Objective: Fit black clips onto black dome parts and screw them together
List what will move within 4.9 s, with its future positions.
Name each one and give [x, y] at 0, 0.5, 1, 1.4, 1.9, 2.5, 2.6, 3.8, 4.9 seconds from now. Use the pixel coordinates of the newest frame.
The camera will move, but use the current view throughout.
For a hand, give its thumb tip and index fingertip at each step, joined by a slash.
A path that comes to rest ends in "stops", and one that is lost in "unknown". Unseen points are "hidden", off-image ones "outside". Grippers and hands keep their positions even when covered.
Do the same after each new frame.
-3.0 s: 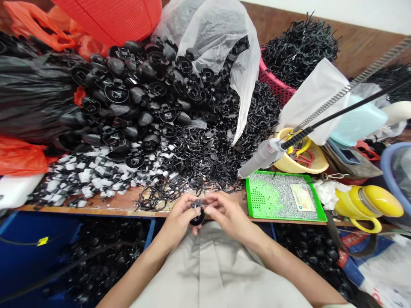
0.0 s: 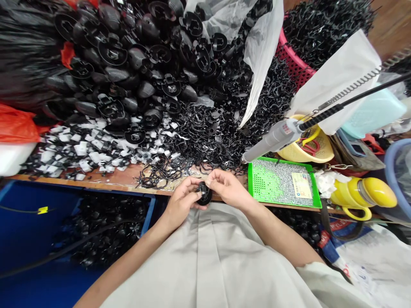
black plastic dome part: [204, 194] [198, 199] [193, 195] [193, 190] [200, 183] [206, 193] [205, 194] [194, 199] [190, 193]
thin curved black clip: [204, 183] [204, 170] hidden hidden hidden hidden hidden hidden hidden
thin curved black clip: hidden hidden hidden [202, 180] [206, 170] [204, 178] [202, 179] [180, 184] [173, 183]
left hand: [204, 193]/[204, 186] [205, 199]/[200, 192] [200, 194]/[193, 186] [197, 187]/[193, 181] [202, 182]/[199, 174] [208, 189]/[204, 182] [209, 190]/[206, 183] [192, 187]/[193, 185] [185, 183]/[187, 183]
right hand: [207, 181]/[210, 185] [206, 177]/[207, 177] [207, 180]/[204, 176] [204, 189]/[204, 189] [213, 177]/[215, 176] [212, 175]/[215, 179] [208, 178]/[215, 184] [200, 162]/[198, 161] [203, 181]/[199, 180]

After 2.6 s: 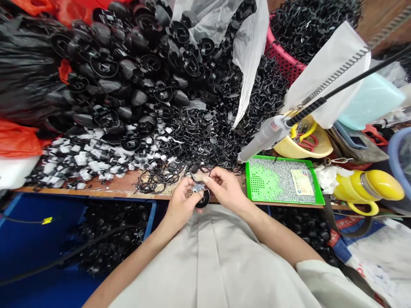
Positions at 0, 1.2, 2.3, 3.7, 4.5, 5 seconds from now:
black plastic dome part: [202, 196] [191, 202] [186, 196] [177, 198] [187, 197] [188, 195]
thin curved black clip: [198, 181] [177, 188] [170, 187] [162, 188] hidden hidden
small black plastic cover: hidden hidden hidden [198, 169] [193, 192] [192, 193]
left hand: [206, 192]/[202, 185] [188, 190]/[190, 188] [180, 187]/[184, 186] [172, 185]/[174, 188] [194, 197]/[193, 188] [194, 204]/[183, 173]
right hand: [204, 180]/[211, 186] [195, 165]/[193, 164] [198, 183]/[195, 182] [193, 173]/[194, 162] [192, 208]/[185, 184] [196, 207]/[195, 194]

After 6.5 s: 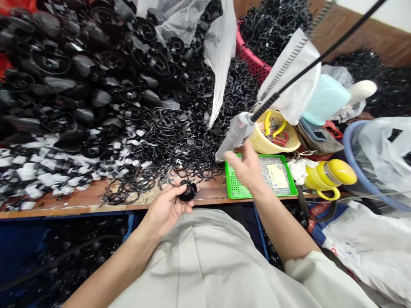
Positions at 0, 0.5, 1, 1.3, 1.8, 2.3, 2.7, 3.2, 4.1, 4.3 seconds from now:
black plastic dome part: [187, 190] [222, 185] [224, 182] [221, 181] [222, 187] [220, 186] [227, 190] stops
grey electric screwdriver: [235, 135] [265, 143] [270, 142] [269, 144] [295, 155] [271, 158] [294, 149] [290, 151] [300, 150] [288, 154]
small black plastic cover: [184, 184] [219, 178] [219, 176] [216, 175] [218, 182] hidden hidden hidden hidden hidden
left hand: [188, 189]/[189, 186] [229, 183]/[221, 178] [230, 178]/[220, 175] [226, 178]/[217, 175] [229, 182]/[220, 179] [228, 184]/[219, 181] [228, 178]/[223, 183] [227, 178]/[224, 184] [229, 181]/[227, 185] [229, 180]/[224, 184]
right hand: [227, 152]/[233, 135] [250, 154]/[252, 144] [248, 148]/[252, 144] [246, 149]/[250, 145] [257, 165]/[255, 153] [234, 172]/[236, 167] [266, 155]/[271, 149] [261, 157]/[269, 148] [262, 161]/[261, 152] [262, 161]/[265, 154]

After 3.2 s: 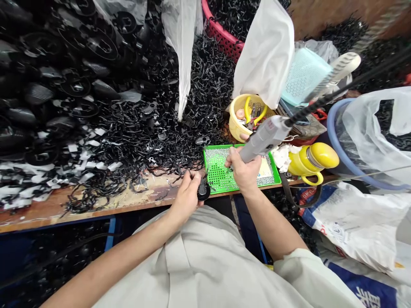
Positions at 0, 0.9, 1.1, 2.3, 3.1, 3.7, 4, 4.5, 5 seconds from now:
grey electric screwdriver: [260, 141] [263, 140] [257, 145] [230, 150] [201, 149] [194, 134] stops
left hand: [201, 175]/[199, 182] [202, 179]/[202, 183] [202, 178]/[200, 182] [211, 192]/[203, 179] unknown
right hand: [232, 150]/[241, 139] [226, 155]/[229, 145] [232, 155]/[238, 147] [195, 164]/[205, 156] [180, 161]/[194, 145] [201, 179]/[210, 164] [181, 194]/[180, 182] [161, 197]/[160, 192] [149, 191]/[155, 195]

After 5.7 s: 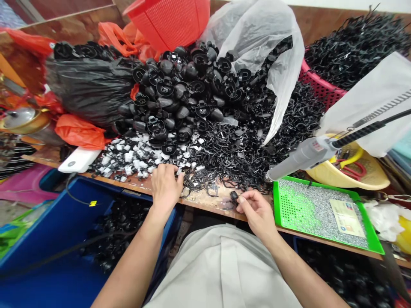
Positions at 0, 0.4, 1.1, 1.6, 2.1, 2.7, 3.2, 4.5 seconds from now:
small black and white insert: hidden [183, 174] [235, 194] [238, 203] [234, 198] [233, 203] [225, 192] [222, 220]
left hand: [182, 175]/[178, 172] [185, 176]/[183, 173] [235, 200]/[234, 189] [237, 209]/[236, 200] [231, 204]/[235, 196] [235, 209]/[237, 203] [231, 196]/[231, 190] [225, 224]/[225, 215]
right hand: [240, 200]/[241, 201] [239, 202]/[237, 203] [240, 191]/[238, 190] [245, 197]/[243, 195] [243, 201]/[243, 205] [240, 208]/[237, 204] [229, 202]/[225, 192] [231, 228]/[226, 213]

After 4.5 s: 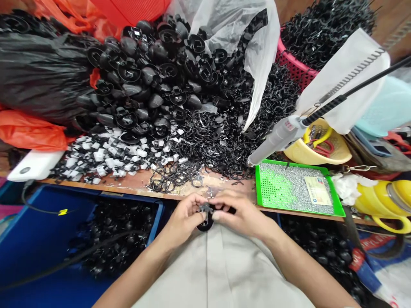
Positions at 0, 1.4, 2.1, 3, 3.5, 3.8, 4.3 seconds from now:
small black and white insert: [205, 210] [194, 196] [188, 201] [186, 207] [198, 195] [200, 197] [201, 201]
black plastic dome part: [205, 218] [197, 202] [192, 208] [189, 216] [201, 205] [204, 205] [204, 209]
thin curved black clip: hidden hidden hidden hidden [197, 181] [195, 194] [198, 198]
left hand: [207, 214]/[207, 205] [200, 201]/[195, 194] [198, 204]/[193, 198] [195, 210]/[191, 207] [204, 201]/[201, 196] [208, 202]/[205, 196] [209, 206]/[207, 200]
right hand: [214, 217]/[209, 203] [200, 210]/[197, 197] [199, 190]/[193, 188] [202, 182]/[201, 182] [205, 187]/[211, 192] [208, 192]/[215, 198] [207, 195]/[216, 202]

